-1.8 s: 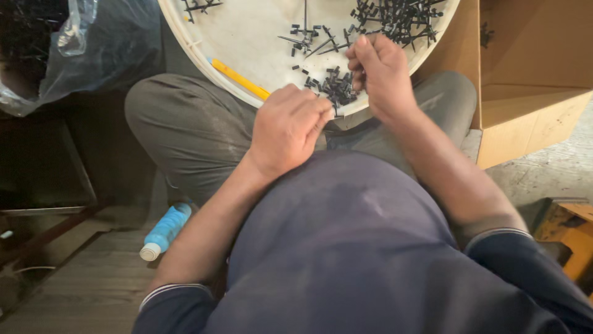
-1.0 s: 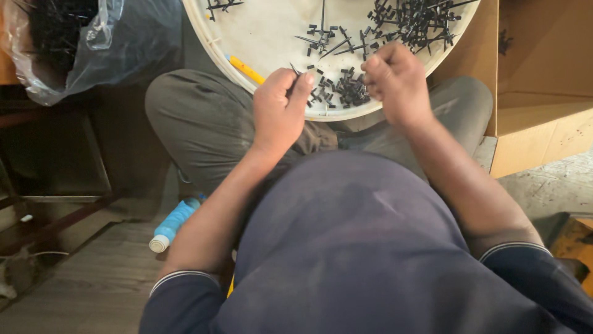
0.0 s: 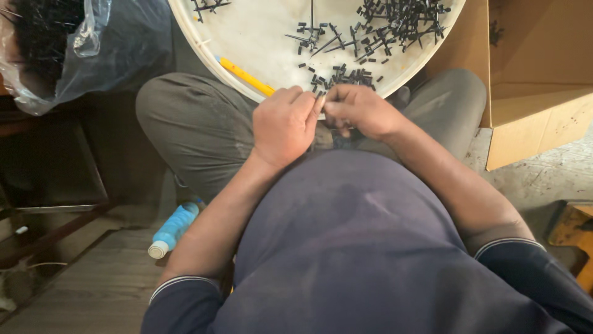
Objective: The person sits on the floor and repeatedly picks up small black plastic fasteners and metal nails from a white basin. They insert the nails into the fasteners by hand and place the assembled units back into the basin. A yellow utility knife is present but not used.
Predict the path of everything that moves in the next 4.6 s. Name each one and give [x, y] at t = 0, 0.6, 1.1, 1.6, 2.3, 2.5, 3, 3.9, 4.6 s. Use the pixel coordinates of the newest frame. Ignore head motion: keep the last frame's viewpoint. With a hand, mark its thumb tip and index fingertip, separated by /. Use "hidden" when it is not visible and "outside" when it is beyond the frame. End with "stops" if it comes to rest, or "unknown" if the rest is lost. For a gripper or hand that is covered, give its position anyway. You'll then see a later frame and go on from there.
black plastic sprue with small cylinders: [322, 100] [288, 86] hidden hidden hidden hidden hidden hidden hidden
black plastic sprue with small cylinders: [333, 41] [333, 41] [332, 46] [330, 80] [327, 90] [329, 81] [314, 86] [327, 95] [308, 96]
left hand: [321, 101]/[311, 105] [275, 73]/[282, 82] [289, 73]/[289, 97] [328, 91]/[325, 77] [327, 89]/[320, 90] [323, 80]/[316, 80] [310, 69]/[305, 91] [328, 94]/[312, 103] [307, 80]/[300, 105]
right hand: [329, 109]/[328, 112] [363, 62]/[361, 60] [340, 50]/[352, 48] [344, 79]/[348, 81] [362, 30]/[360, 48] [350, 68]/[344, 69] [325, 89]/[336, 90] [354, 45]/[354, 60] [318, 106]/[329, 105]

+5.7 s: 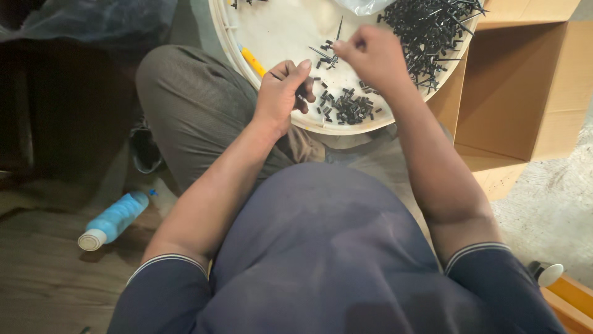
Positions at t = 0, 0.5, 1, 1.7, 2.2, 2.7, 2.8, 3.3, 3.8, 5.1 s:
black plastic sprue with small cylinders: [327, 58] [339, 86] [349, 109] [341, 96] [323, 92] [356, 103] [356, 103] [339, 96] [310, 89] [270, 74]
left hand: [308, 61]/[297, 80] [327, 84]/[326, 67] [347, 109]/[344, 104] [346, 102]/[342, 94] [321, 75]/[310, 98] [355, 100]/[343, 101] [357, 102]/[346, 101] [343, 87]/[331, 90] [305, 69]/[308, 81] [258, 49]/[271, 60]
right hand: [337, 49]/[353, 49] [350, 74]/[354, 80] [347, 106]/[345, 107] [335, 106]/[336, 114] [372, 94]/[367, 94] [349, 86]/[349, 97] [365, 77]/[363, 91] [356, 97]/[340, 95] [353, 106]/[349, 85] [337, 99]/[336, 92]

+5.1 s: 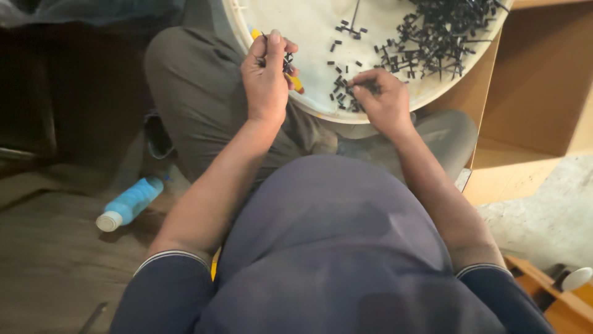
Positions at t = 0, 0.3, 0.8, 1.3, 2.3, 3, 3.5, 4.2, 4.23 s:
black plastic sprue with small cylinders: [285, 61] [274, 52] [289, 51] [333, 66] [342, 103] [323, 88] [313, 88] hidden hidden
black plastic sprue with small cylinders: [353, 22] [353, 22] [353, 22] [353, 22] [353, 22] [353, 22] [353, 22] [350, 80] [349, 83]
left hand: [274, 35]/[288, 46] [254, 25]/[272, 36] [281, 26]/[286, 39] [335, 66]/[327, 67] [342, 89]/[333, 104] [328, 66]/[334, 63] [322, 60]/[329, 58] [343, 87]/[334, 70] [345, 86]/[338, 71]
right hand: [356, 89]/[356, 81] [338, 78]/[342, 72] [310, 49]/[305, 37] [336, 74]/[341, 61] [347, 114]/[356, 111] [380, 90]/[378, 83] [369, 81]/[376, 71] [358, 94]/[359, 86] [358, 96]/[358, 89]

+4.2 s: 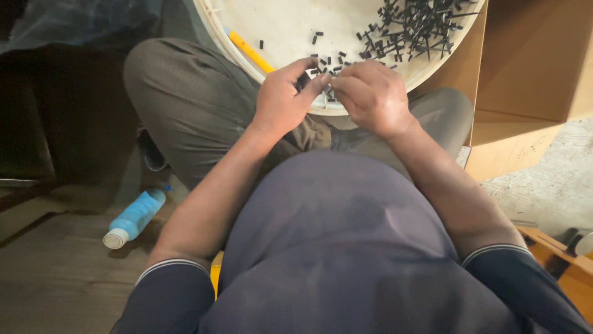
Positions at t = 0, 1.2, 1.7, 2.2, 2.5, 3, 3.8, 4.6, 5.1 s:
black plastic sprue with small cylinders: [329, 75] [331, 86] [308, 84] [328, 82] [332, 86] [314, 100] [283, 57] hidden hidden
left hand: [324, 79]/[315, 65] [332, 88]/[329, 82] [312, 67]/[308, 90] [336, 82]/[327, 89] [336, 84]/[322, 90] [317, 81]/[307, 95] [302, 52]/[301, 47] outside [334, 72]/[331, 49]
right hand: [338, 88]/[337, 81] [339, 91]/[338, 91] [362, 64]/[366, 69] [334, 83]/[337, 88] [354, 71]/[349, 80] [326, 107]/[339, 107] [367, 66]/[370, 45] [400, 82]/[406, 75] [347, 64]/[351, 55]

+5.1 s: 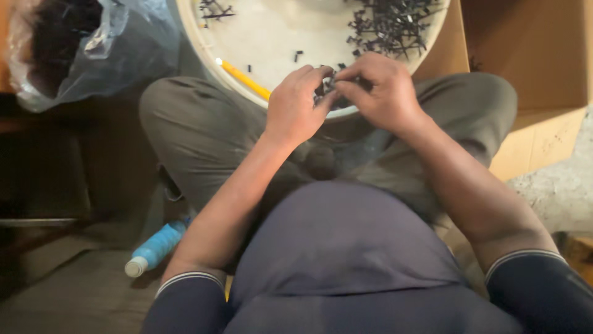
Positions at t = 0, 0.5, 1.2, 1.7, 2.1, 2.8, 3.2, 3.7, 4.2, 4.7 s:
black plastic sprue with small cylinders: [329, 82] [331, 73] [339, 72] [334, 65] [331, 65] [345, 74] [347, 82] [345, 73] [350, 83] [337, 69]
left hand: [334, 94]/[328, 75] [329, 73]/[327, 74] [340, 70]/[335, 74] [333, 60]/[328, 66] [329, 60]/[325, 67] [344, 67]/[340, 67] [346, 75]/[338, 81] [343, 66]/[327, 76] [352, 78]/[339, 84] [341, 66]/[332, 73]
right hand: [344, 85]/[347, 77] [372, 74]/[367, 64] [373, 59]/[366, 69] [372, 69]/[363, 75] [374, 69]/[362, 70] [365, 70]/[352, 79] [344, 95]/[355, 94] [366, 78]/[357, 75] [353, 79]/[354, 90] [371, 67]/[363, 78]

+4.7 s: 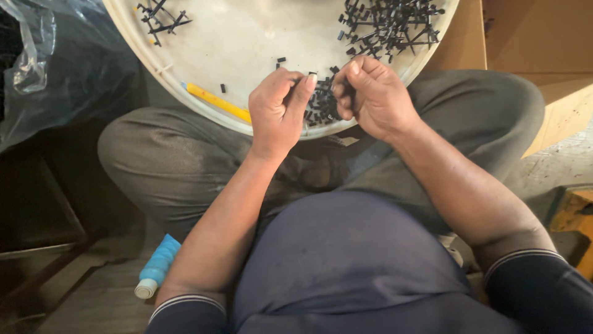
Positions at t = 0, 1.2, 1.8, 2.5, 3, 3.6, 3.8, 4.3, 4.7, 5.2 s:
black plastic sprue with small cylinders: [310, 79] [273, 79] hidden hidden hidden hidden hidden hidden hidden hidden
black plastic sprue with small cylinders: hidden [373, 55] [327, 93] [324, 75] [323, 77] [319, 74] [323, 71] [300, 64] [322, 73] [327, 76]
left hand: [315, 76]/[306, 84] [286, 64]/[276, 75] [333, 100]/[329, 84] [317, 75]/[311, 72] [321, 79]/[316, 79] [310, 73]/[305, 71] [314, 73]/[307, 71] [302, 69]/[297, 67] [316, 82]/[316, 79] [330, 85]/[323, 86]
right hand: [354, 65]/[345, 78] [390, 43]/[400, 38] [335, 89]/[344, 85] [336, 79]/[339, 66] [342, 71]/[348, 74] [329, 88]/[333, 89] [342, 78]/[339, 82] [362, 71]/[364, 73] [346, 72]/[337, 61] [335, 80]/[346, 83]

